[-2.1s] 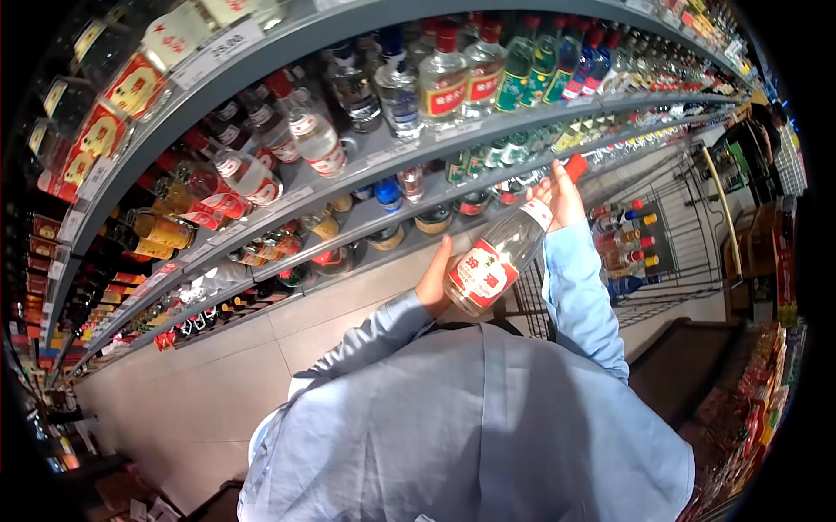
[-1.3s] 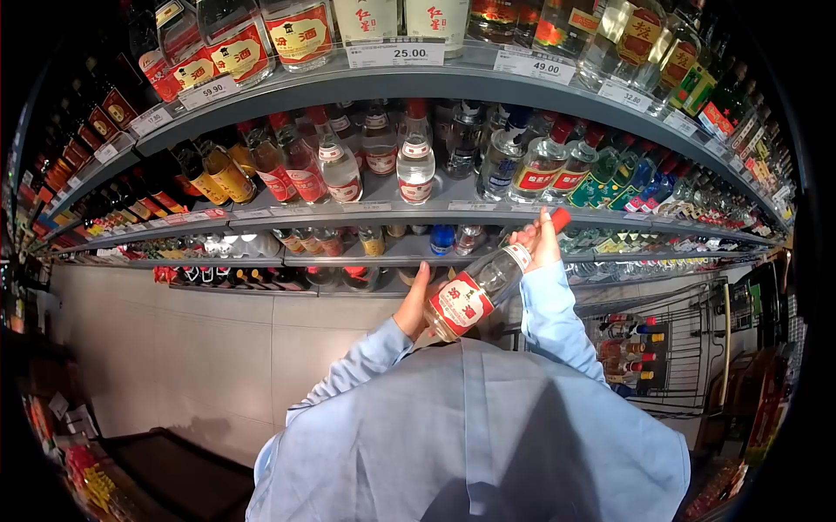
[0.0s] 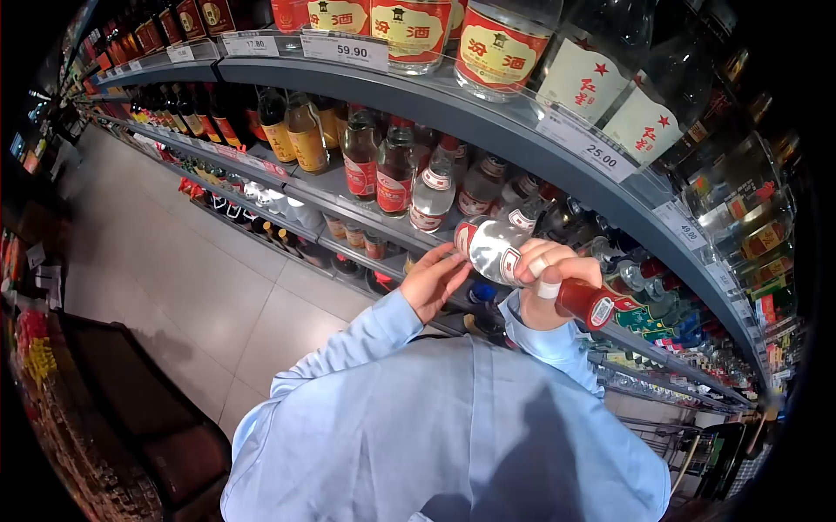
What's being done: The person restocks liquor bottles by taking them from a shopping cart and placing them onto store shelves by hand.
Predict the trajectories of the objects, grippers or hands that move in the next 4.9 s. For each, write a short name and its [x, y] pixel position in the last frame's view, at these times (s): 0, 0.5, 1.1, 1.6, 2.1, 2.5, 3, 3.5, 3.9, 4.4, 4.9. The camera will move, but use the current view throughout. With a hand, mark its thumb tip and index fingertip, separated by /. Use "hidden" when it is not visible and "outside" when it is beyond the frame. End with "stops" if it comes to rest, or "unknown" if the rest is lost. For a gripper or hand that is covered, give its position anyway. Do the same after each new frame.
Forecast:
clear Fenjiu bottle with red cap and red-white label: [516, 261] [487, 224] [475, 211] stops
left hand: [455, 254]/[462, 245] [448, 243]/[456, 226] [438, 241]/[451, 225] [410, 190]/[418, 168] [436, 156]/[442, 129] [442, 163]/[443, 135] [444, 162]/[445, 131] [446, 172]/[439, 137] stops
right hand: [549, 276]/[555, 272] [476, 196]/[488, 203] [482, 161]/[496, 152] [479, 158]/[483, 156] [486, 164]/[510, 155] [497, 161]/[507, 154] [498, 166]/[501, 152] [538, 226]/[565, 213] [533, 207]/[547, 183] [529, 203]/[546, 188] [507, 207]/[541, 185]

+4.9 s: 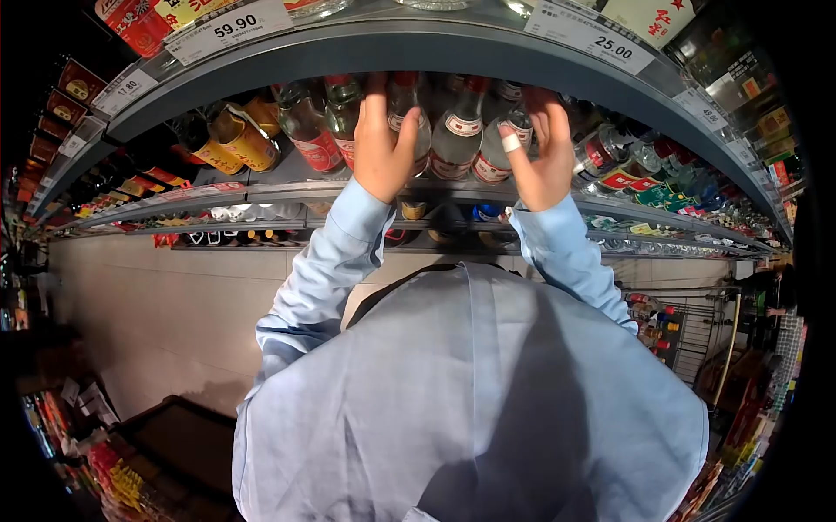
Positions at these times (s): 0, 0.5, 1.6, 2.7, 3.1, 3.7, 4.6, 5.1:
wire shopping cart: [679, 333] [679, 333] [679, 333] [679, 333] [679, 333] [679, 333] [679, 333] [659, 340]
left hand: [413, 113]/[388, 75] [410, 106]/[389, 73] [424, 86]/[404, 70] [419, 86]/[398, 68] [420, 86]/[401, 67] [421, 90]/[399, 69] [469, 223]/[472, 217] [527, 310]/[525, 306]
right hand: [506, 129]/[537, 92] [468, 103]/[483, 74] [473, 109]/[485, 77] [469, 110]/[485, 85] [470, 110]/[490, 86] [505, 121]/[520, 107] [590, 232]/[589, 233] [582, 335]/[602, 334]

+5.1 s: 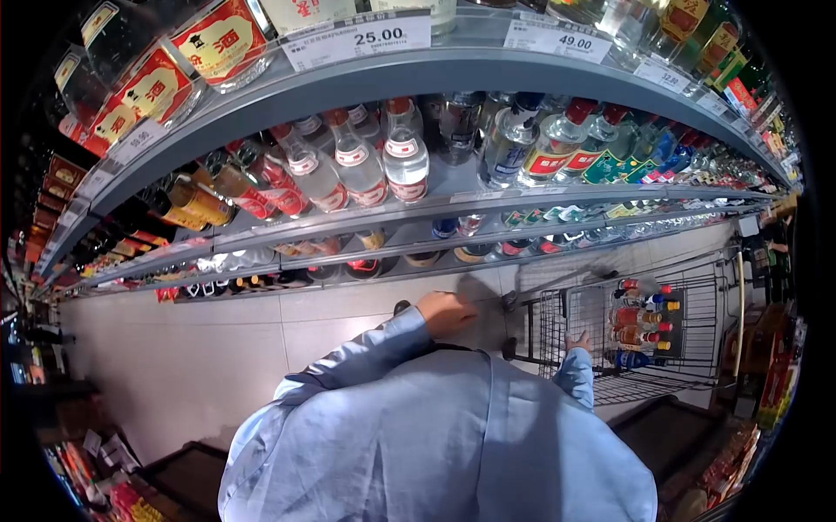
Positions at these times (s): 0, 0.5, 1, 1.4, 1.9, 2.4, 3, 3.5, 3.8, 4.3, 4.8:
clear bottle with red cap and red lettering: hidden hidden hidden [577, 433] [577, 433] [571, 414] [565, 398] [571, 411] [564, 462] hidden hidden
wire shopping cart: [634, 326] [638, 344] [626, 345] [604, 362] [588, 377] [570, 373] [559, 373] [555, 365] [553, 364] [569, 337] [569, 337]
left hand: [468, 319]/[468, 315] [486, 375]/[491, 367] [463, 402]/[465, 392] [438, 413]/[442, 402] [464, 412]/[467, 394] [470, 419]/[470, 406] [480, 430]/[480, 416] [479, 434]/[483, 419] [480, 431]/[483, 411] [519, 476]/[521, 444] [504, 508]/[496, 480]
right hand: [564, 335]/[588, 330] [550, 339]/[564, 333] [531, 344]/[552, 335] [499, 367]/[534, 353] [490, 375]/[494, 362] [545, 365]/[547, 357] [564, 359]/[573, 349] [551, 367]/[560, 359] [544, 384]/[553, 378] [591, 478]/[587, 470] [569, 507]/[582, 501]

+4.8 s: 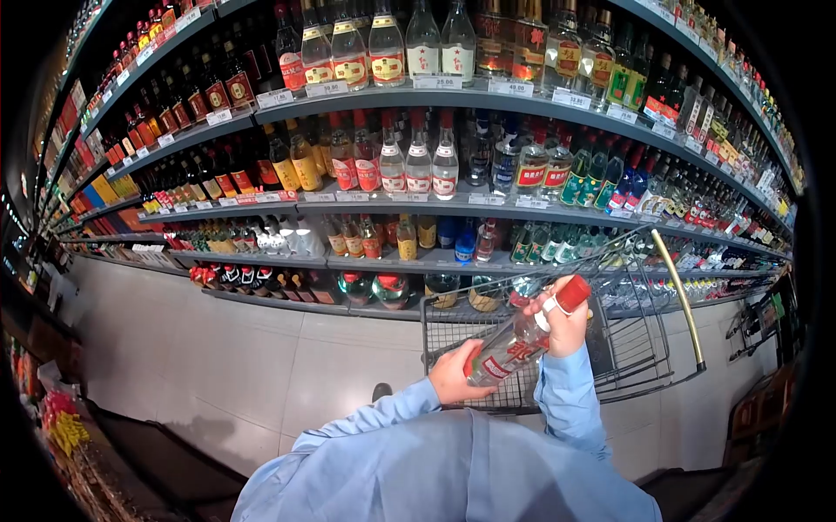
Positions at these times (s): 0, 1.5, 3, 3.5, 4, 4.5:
clear bottle with red cap and red lettering: [516, 342] [355, 242] [504, 233] [502, 239] stops
left hand: [493, 389]/[484, 343] [349, 295]/[361, 263] [499, 253]/[504, 248] [498, 255]/[503, 245] [494, 255]/[496, 242] [465, 279]/[473, 267]
right hand: [545, 296]/[556, 295] [399, 256]/[401, 254] [504, 235]/[507, 230] [504, 231]/[508, 226] [504, 226]/[507, 223] [501, 245]/[512, 240]

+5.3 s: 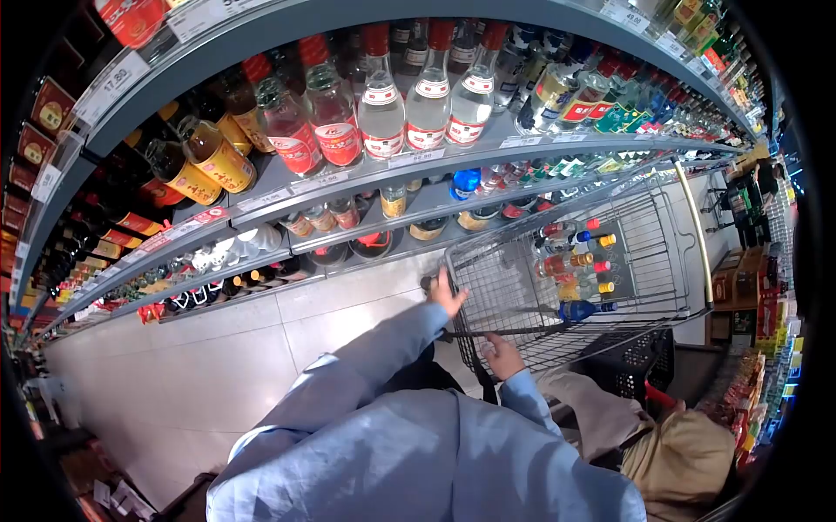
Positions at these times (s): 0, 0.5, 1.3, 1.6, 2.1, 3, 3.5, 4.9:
clear Lang bottle with gold cap: [562, 264] [562, 264] [568, 256] [557, 257] [588, 271] [692, 252] [692, 238] [748, 311]
left hand: [466, 290]/[439, 266] [429, 318]/[423, 305] [533, 302]/[527, 296] [540, 302]/[536, 295] [525, 305]/[518, 297] [604, 340]/[613, 283] [647, 363]/[630, 263] [637, 399]/[660, 294]
right hand: [485, 349]/[485, 335] [505, 327]/[503, 315] [569, 250]/[573, 248] [553, 250]/[560, 245] [579, 265]/[582, 260] [781, 184]/[768, 156] [775, 144]/[749, 107] unknown

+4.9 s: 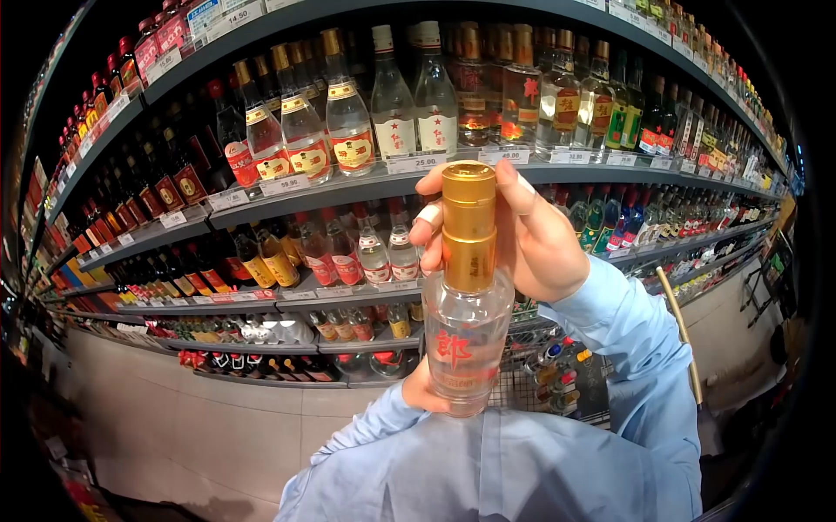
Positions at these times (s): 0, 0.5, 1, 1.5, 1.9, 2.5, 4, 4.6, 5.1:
clear Lang bottle with gold cap: [466, 307] [446, 311] [462, 305] [485, 286] [529, 140] [507, 84] [483, 89] [487, 98] [488, 99]
left hand: [445, 411]/[482, 342] [422, 406]/[485, 360] [461, 399]/[469, 325] [481, 372]/[470, 307] [511, 217]/[494, 147] [498, 129]/[475, 82] [495, 151]/[499, 128] [479, 150]/[487, 131] [475, 270]/[484, 253]
right hand: [513, 148]/[424, 187] [474, 177]/[403, 203] [498, 202]/[435, 217] [475, 256]/[480, 218] [522, 86]/[532, 60] [501, 57]/[516, 42] [474, 54]/[489, 54] [479, 52]/[486, 12] [521, 195]/[517, 202]

